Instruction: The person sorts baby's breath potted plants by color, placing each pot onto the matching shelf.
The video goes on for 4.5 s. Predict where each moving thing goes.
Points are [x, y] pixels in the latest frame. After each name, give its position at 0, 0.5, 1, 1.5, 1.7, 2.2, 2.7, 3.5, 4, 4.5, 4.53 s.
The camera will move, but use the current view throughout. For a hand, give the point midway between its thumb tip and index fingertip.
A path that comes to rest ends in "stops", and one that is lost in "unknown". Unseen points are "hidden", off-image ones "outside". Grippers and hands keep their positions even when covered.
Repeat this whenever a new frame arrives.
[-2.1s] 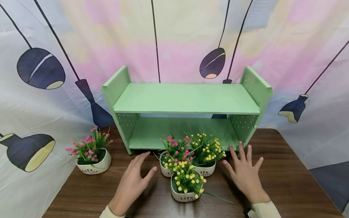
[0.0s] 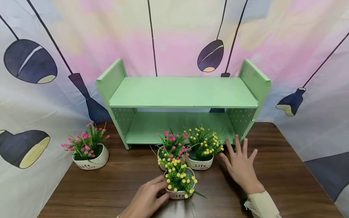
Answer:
yellow-flowered plant in white pot: [180, 180] [175, 178] [172, 179] [171, 179] [170, 179] [166, 180] [165, 179] [149, 178] [141, 171] [142, 162] [142, 162]
left hand: [166, 196] [161, 194] [159, 194] [159, 193] [158, 193] [152, 197] [155, 194] [137, 193] [129, 186] [131, 177] [131, 176]
right hand: [220, 147] [220, 145] [238, 135] [262, 97] [263, 86] [257, 81] [258, 82] stops

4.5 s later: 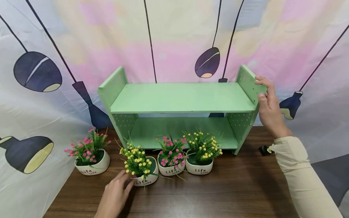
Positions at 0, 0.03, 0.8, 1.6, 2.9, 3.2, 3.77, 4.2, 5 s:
yellow-flowered plant in white pot: [142, 167] [142, 166] [147, 161] [148, 156] [142, 149] [143, 142] [147, 136] [148, 133] [149, 131]
left hand: [131, 181] [131, 180] [138, 174] [138, 168] [132, 163] [133, 155] [137, 147] [138, 143] [141, 141]

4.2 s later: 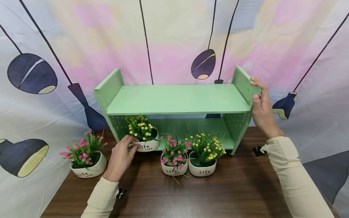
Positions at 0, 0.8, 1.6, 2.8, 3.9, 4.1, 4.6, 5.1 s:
left hand: [135, 144] [138, 142] [139, 144] [147, 156] [165, 169] [165, 169] [164, 170] [164, 172]

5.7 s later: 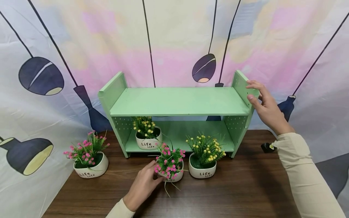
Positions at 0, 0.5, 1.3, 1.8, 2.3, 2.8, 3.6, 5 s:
pink-flowered plant in white pot: [170, 164] [167, 165] [166, 164] [165, 160] [159, 151] [146, 137] [138, 114] [138, 89]
left hand: [160, 173] [156, 175] [155, 173] [154, 169] [145, 159] [132, 152] [126, 132] [127, 104]

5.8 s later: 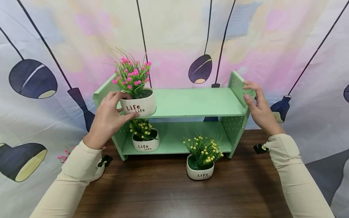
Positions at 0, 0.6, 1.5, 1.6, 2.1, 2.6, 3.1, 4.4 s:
left hand: [129, 106] [130, 105] [131, 105] [131, 105] [129, 105] [128, 105] [128, 105] [169, 153]

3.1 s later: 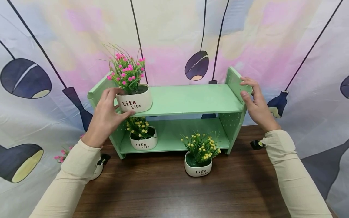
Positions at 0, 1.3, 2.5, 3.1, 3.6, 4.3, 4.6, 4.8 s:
left hand: [124, 103] [166, 151] [191, 170] [190, 170] [189, 170] [189, 170] [191, 171] [192, 167]

